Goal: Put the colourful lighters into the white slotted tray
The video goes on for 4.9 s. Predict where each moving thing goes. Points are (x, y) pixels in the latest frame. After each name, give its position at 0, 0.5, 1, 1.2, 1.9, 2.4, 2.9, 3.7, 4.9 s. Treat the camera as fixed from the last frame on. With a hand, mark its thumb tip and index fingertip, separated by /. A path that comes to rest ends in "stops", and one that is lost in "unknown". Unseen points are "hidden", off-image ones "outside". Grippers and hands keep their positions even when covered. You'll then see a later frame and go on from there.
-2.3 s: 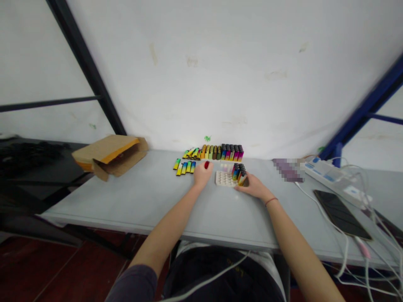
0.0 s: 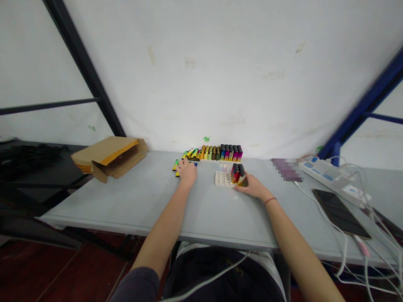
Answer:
blue and yellow lighter: (194, 165) (207, 165) (208, 166) (207, 165) (204, 167) (209, 167) (230, 174) (234, 178) (234, 178)
green and yellow lighter: (188, 167) (188, 167) (188, 167) (188, 167) (188, 167) (188, 167) (188, 167) (188, 167) (206, 165)
left hand: (195, 167)/(196, 170) (209, 167)/(209, 166) (207, 155)/(211, 165) (203, 154)/(209, 165) (200, 161)/(205, 168) (208, 159)/(210, 164) (233, 176)/(234, 172) (230, 173)/(233, 169) (212, 164)/(210, 167)

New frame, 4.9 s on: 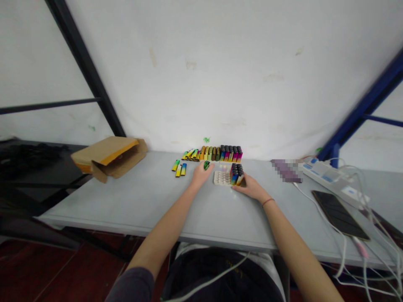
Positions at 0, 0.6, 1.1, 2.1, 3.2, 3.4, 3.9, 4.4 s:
green and yellow lighter: (207, 165) (205, 165) (204, 165) (206, 162) (225, 169) stops
blue and yellow lighter: (183, 169) (183, 169) (183, 169) (183, 169) (183, 169) (183, 169) (192, 169) (201, 168)
left hand: (212, 165)/(210, 167) (210, 162)/(210, 166) (207, 163)/(208, 165) (210, 160)/(207, 158) (225, 171)/(228, 164) (224, 171)/(228, 164) (190, 164)/(190, 164) (200, 169)/(200, 169)

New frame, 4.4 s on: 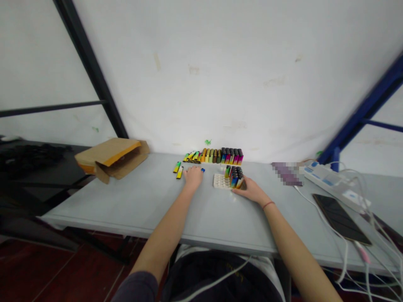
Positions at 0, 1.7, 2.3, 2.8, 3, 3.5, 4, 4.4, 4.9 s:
blue and yellow lighter: (201, 170) (204, 169) (203, 168) (222, 171) (225, 172) (227, 175) stops
white and yellow lighter: (179, 172) (179, 172) (179, 172) (179, 172) (179, 172) (179, 172) (181, 169) (192, 171) (197, 163)
left hand: (201, 171)/(201, 171) (201, 163)/(204, 170) (199, 161)/(205, 167) (225, 172)/(226, 169) (226, 174)/(228, 171) (226, 175)/(230, 170) (181, 165)/(181, 167) (193, 171)/(190, 172) (197, 165)/(198, 164)

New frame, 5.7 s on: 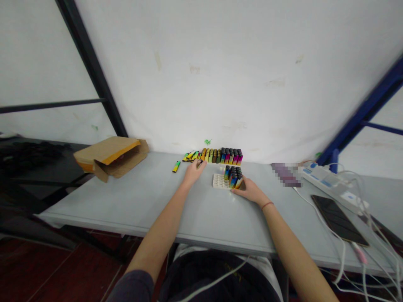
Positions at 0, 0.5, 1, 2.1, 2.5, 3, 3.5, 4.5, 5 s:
white and yellow lighter: (199, 164) (198, 163) (196, 163) (212, 166) (223, 174) (225, 175) stops
green and yellow lighter: (176, 167) (176, 167) (176, 167) (176, 167) (176, 167) (176, 167) (176, 167) (196, 167) (204, 168)
left hand: (205, 162)/(203, 166) (201, 163)/(201, 166) (199, 162)/(199, 165) (213, 166)/(216, 163) (225, 175)/(228, 170) (226, 175)/(228, 172) (216, 167)/(217, 161) (197, 157)/(196, 160) (203, 157)/(206, 165)

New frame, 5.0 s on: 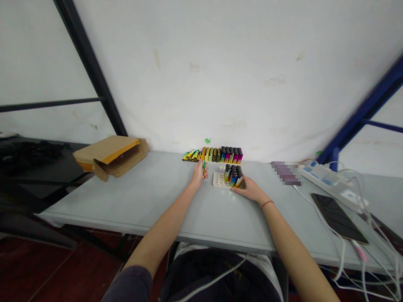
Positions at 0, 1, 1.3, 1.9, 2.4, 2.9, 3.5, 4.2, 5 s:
green and yellow lighter: (204, 167) (203, 167) (202, 168) (226, 175) (228, 177) (230, 173) stops
green and yellow lighter: hidden hidden hidden hidden hidden hidden hidden (168, 160) (179, 167)
red and yellow lighter: hidden hidden hidden hidden hidden hidden (188, 155) (184, 162) (194, 173)
left hand: (202, 156)/(206, 164) (201, 163)/(204, 168) (199, 162)/(203, 168) (230, 175)/(231, 173) (226, 173)/(227, 168) (190, 156)/(191, 153) (191, 157)/(192, 156) (182, 165)/(185, 162) (194, 180)/(197, 171)

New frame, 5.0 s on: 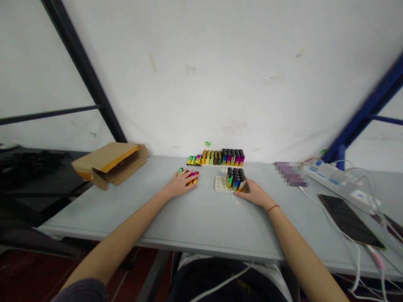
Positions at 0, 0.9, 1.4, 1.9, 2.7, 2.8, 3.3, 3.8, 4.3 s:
green and yellow lighter: (180, 172) (183, 169) (210, 160) (209, 167) (209, 170) (209, 170) (204, 167) (203, 167) (215, 169)
left hand: (196, 184)/(199, 175) (182, 171)/(183, 171) (214, 159)/(212, 162) (213, 166)/(211, 167) (214, 168)/(214, 171) (214, 168)/(214, 171) (207, 166)/(208, 169) (206, 165)/(207, 168) (219, 170)/(218, 168)

